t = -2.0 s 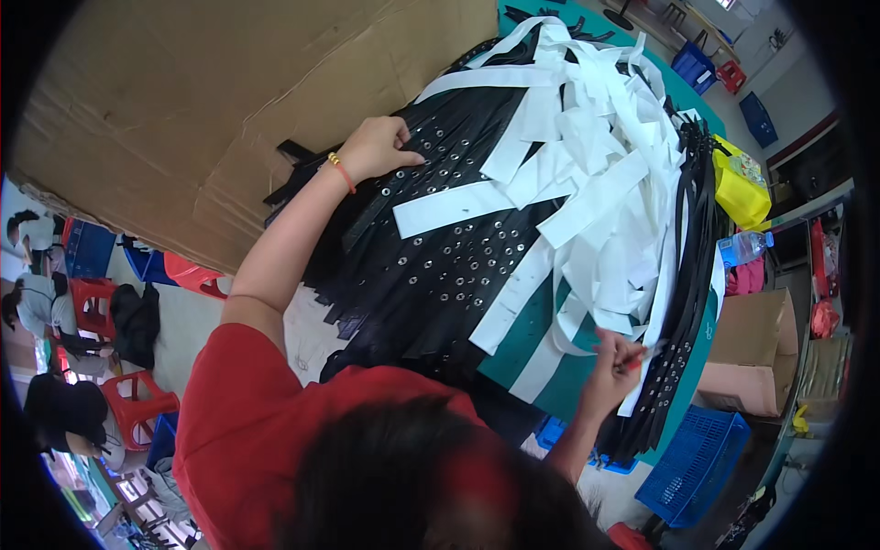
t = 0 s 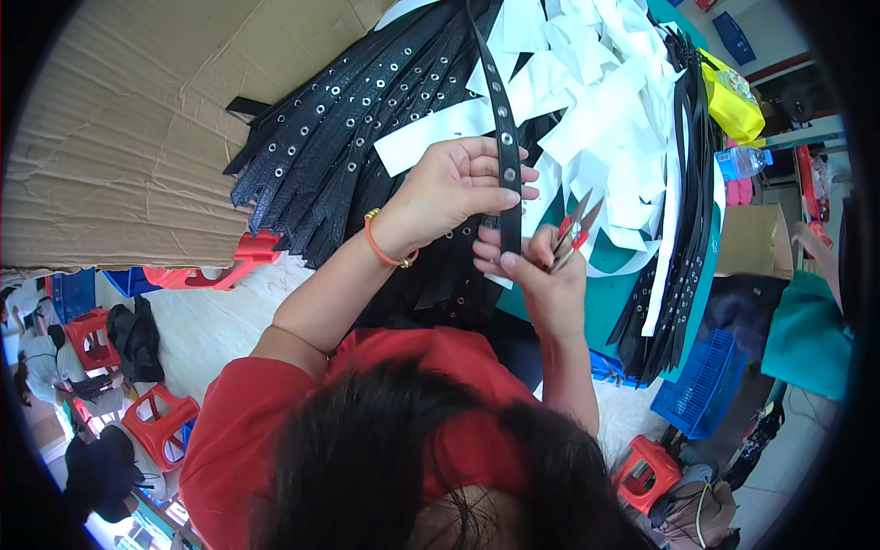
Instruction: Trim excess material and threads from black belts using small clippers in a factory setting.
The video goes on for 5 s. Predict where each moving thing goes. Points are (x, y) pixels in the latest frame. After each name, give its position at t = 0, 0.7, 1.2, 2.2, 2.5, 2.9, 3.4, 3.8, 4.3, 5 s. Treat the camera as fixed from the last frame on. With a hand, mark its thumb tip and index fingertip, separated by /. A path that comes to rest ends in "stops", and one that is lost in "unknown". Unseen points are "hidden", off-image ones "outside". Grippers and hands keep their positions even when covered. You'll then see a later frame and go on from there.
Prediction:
red-handled thread clippers: (572, 234) (586, 367) (592, 351) (608, 302) (570, 327) (687, 240) (638, 291) (654, 282) (628, 279) (676, 238)
black belt with eyelets: (506, 140) (542, 170) (525, 154) (579, 201) (536, 204) (589, 262) (553, 295) (551, 289) (537, 299) (531, 294)
left hand: (514, 200)/(527, 155) (549, 98)/(554, 78) (538, 66)/(541, 54) (606, 202)/(616, 178) (554, 96)/(511, 16) (622, 209)/(612, 142) (603, 226)/(602, 223) (605, 219)/(592, 236) (608, 237)/(591, 260) (604, 228)/(589, 254)
right hand: (507, 254)/(545, 256) (550, 376)/(569, 382) (555, 394)/(565, 401) (557, 312)/(578, 323) (535, 324)/(555, 339) (675, 260)/(683, 243) (647, 281)/(668, 272) (640, 298)/(663, 284) (621, 295)/(652, 293) (660, 254)/(656, 258)

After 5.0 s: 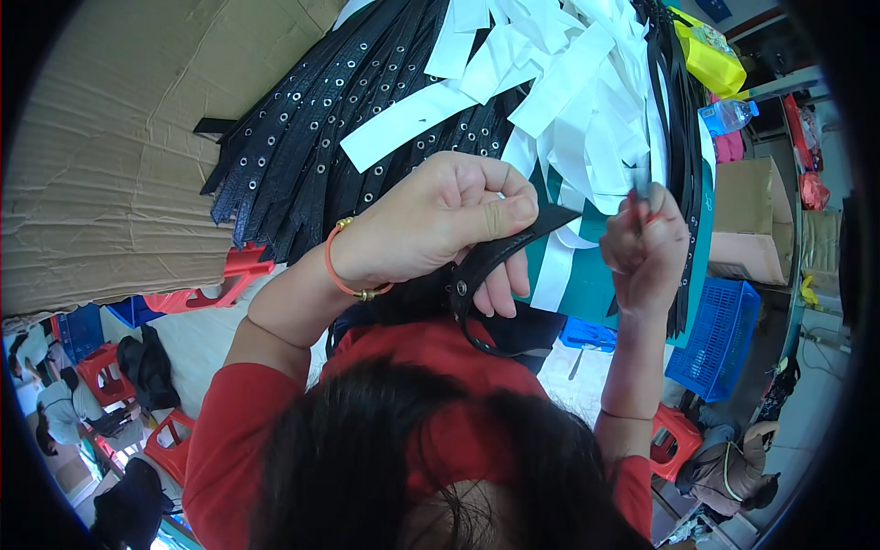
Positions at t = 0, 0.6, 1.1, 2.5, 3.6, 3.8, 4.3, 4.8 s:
red-handled thread clippers: (642, 199) (633, 133) (642, 122) (621, 209) (623, 208) (612, 211) (594, 217) (590, 210)
black belt with eyelets: (466, 282) (559, 247) (569, 227) (549, 207) (540, 227) (543, 200) (548, 202) (560, 193)
left hand: (537, 199)/(533, 230) (549, 225)/(563, 144) (574, 207)/(592, 148) (539, 142)/(523, 114) (556, 188)/(553, 159) (548, 177)/(551, 166) (544, 174)/(536, 173) (546, 181)/(540, 153)
right hand: (624, 220)/(623, 224) (607, 160)/(608, 161) (618, 141)/(615, 144) (580, 226)/(595, 234) (607, 226)/(645, 213) (601, 229)/(636, 217) (588, 230)/(618, 228) (581, 221)/(610, 221)

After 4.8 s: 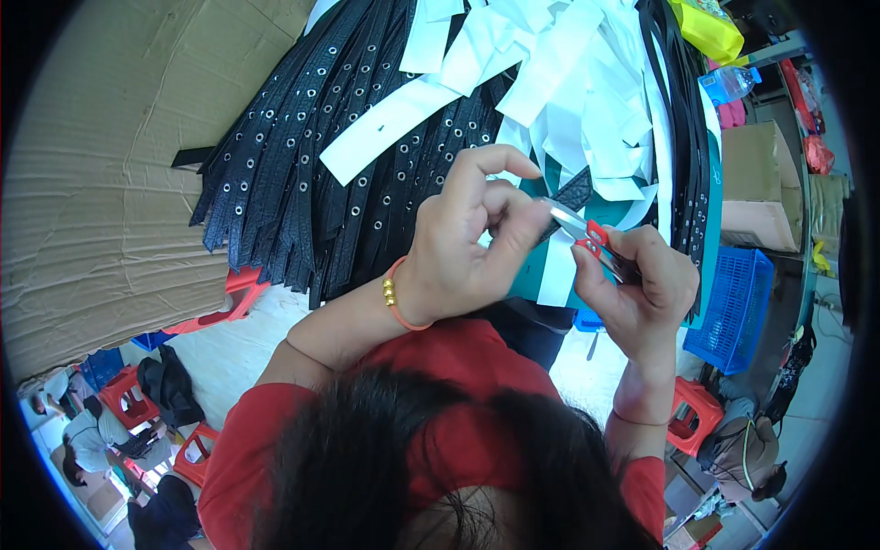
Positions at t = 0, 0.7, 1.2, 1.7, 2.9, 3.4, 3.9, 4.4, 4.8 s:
red-handled thread clippers: (588, 236) (630, 161) (641, 140) (626, 230) (613, 226) (612, 236) (637, 177) (700, 141) (676, 235)
black belt with eyelets: (550, 223) (573, 215) (560, 225) (560, 217) (562, 256) (557, 274) (568, 255) (629, 241) (609, 232)
left hand: (532, 209)/(522, 174) (559, 206)/(557, 199) (559, 182)/(554, 177) (555, 173)/(555, 170) (579, 176)/(576, 186) (582, 180)/(578, 206) (580, 184)/(578, 189) (605, 250)/(607, 186) (598, 216)/(598, 191)
right hand: (578, 250)/(613, 248) (602, 173)/(608, 189) (613, 149)/(622, 175) (615, 240)/(646, 240) (607, 241)/(645, 241) (604, 255)/(640, 252) (619, 194)/(621, 216) (675, 151)/(679, 181) (670, 244)/(692, 227)

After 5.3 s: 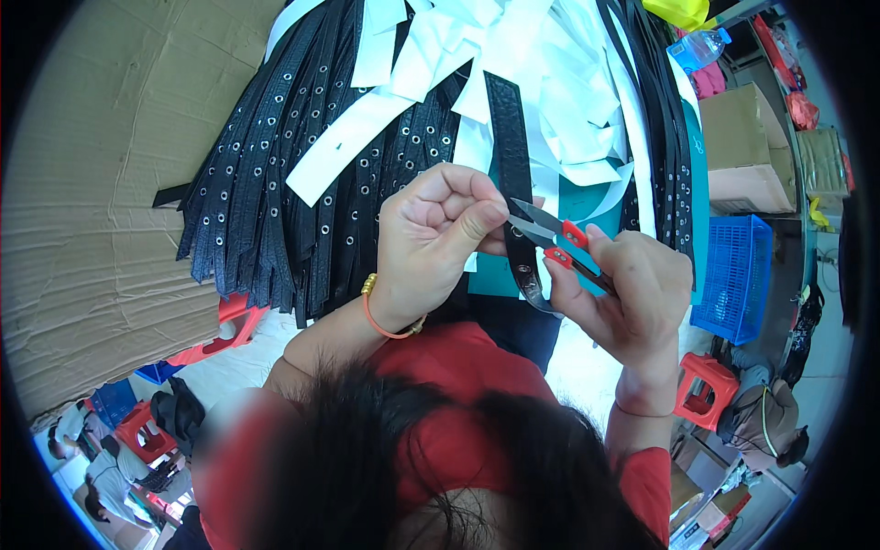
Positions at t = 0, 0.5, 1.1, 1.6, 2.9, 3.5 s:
red-handled thread clippers: (564, 245) (556, 236) (575, 218) (551, 234) (572, 117) (622, 141)
black belt with eyelets: (520, 245) (507, 231) (520, 214) (510, 230) (525, 235) (524, 180)
left hand: (494, 203)/(492, 194) (497, 206)/(481, 192) (503, 201)/(494, 168) (485, 196)/(487, 188) (514, 278)/(484, 197) (487, 104)/(501, 103)
right hand: (559, 258)/(596, 258) (552, 246)/(586, 239) (566, 232)/(601, 220) (549, 249)/(582, 245) (540, 146)/(540, 159) (576, 169)/(580, 197)

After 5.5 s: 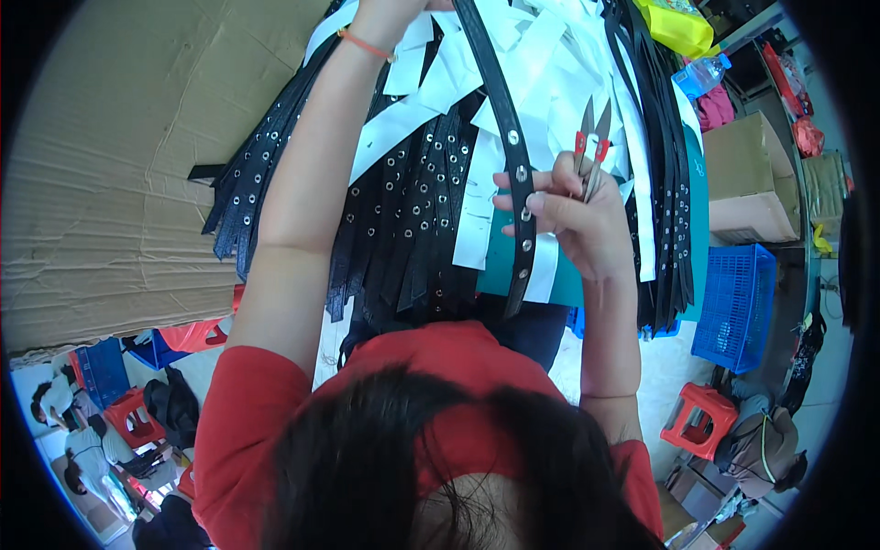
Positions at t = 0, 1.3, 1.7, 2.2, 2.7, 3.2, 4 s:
red-handled thread clippers: (591, 147) (733, 214) (725, 215) (653, 230) (502, 195) (447, 153) (487, 166)
black belt with eyelets: (512, 137) (696, 76) (690, 98) hidden hidden hidden hidden
black belt with eyelets: hidden hidden hidden hidden (254, 107) (365, 144) (381, 84)
left hand: outside outside (653, 53)/(668, 35) (279, 77)/(269, 74) (244, 90)/(248, 99) (348, 9)/outside outside
right hand: (533, 205)/(574, 194) (719, 195)/(725, 209) (711, 197)/(721, 199) (609, 209)/(606, 223) (449, 202)/(467, 218) (415, 212)/(436, 199) (417, 214)/(459, 209)

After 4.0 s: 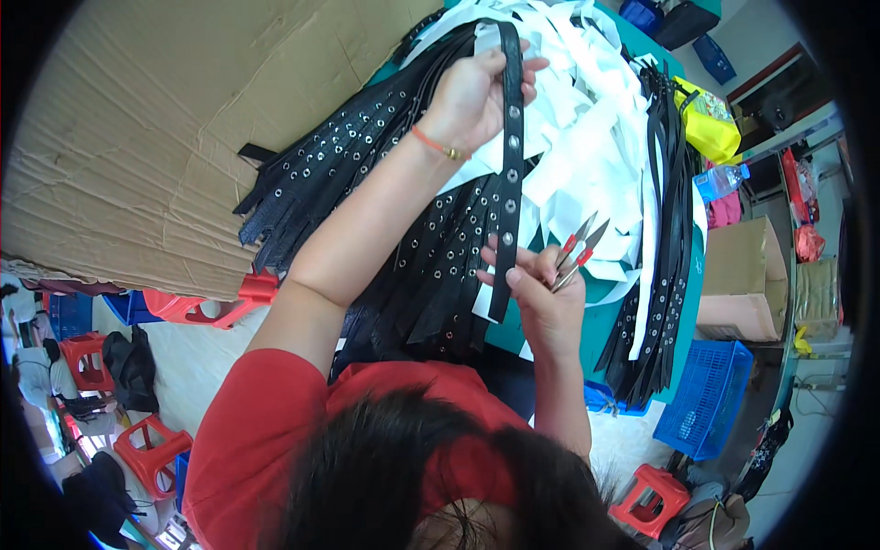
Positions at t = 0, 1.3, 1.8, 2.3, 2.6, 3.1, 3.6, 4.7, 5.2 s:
red-handled thread clippers: (576, 252) hidden hidden (647, 123) (667, 183) (642, 291) (624, 290) (650, 281) (648, 217)
black belt with eyelets: (513, 158) (528, 185) (550, 234) (501, 226) (569, 244) (583, 255) (573, 263) (569, 267) (565, 279)
white paper strip: hidden (474, 37) (532, 118) (579, 159) (579, 159) (579, 159) (579, 159) (579, 159) hidden
left hand: (499, 51)/(527, 50) (529, 60)/(543, 64) (572, 160)/(595, 164) (509, 222)/(532, 221) (571, 243)/(560, 192) (597, 255)/(613, 224) (596, 240)/(593, 249) (600, 245)/(594, 257) (594, 215)/(596, 205)
right hand: (513, 274)/(545, 278) (564, 425)/(570, 431) (604, 195)/(636, 147) (606, 119)/(614, 137) (610, 192)/(639, 217) (637, 300)/(650, 299) (620, 304)/(644, 303) (641, 289)/(634, 287) (631, 227)/(636, 243)

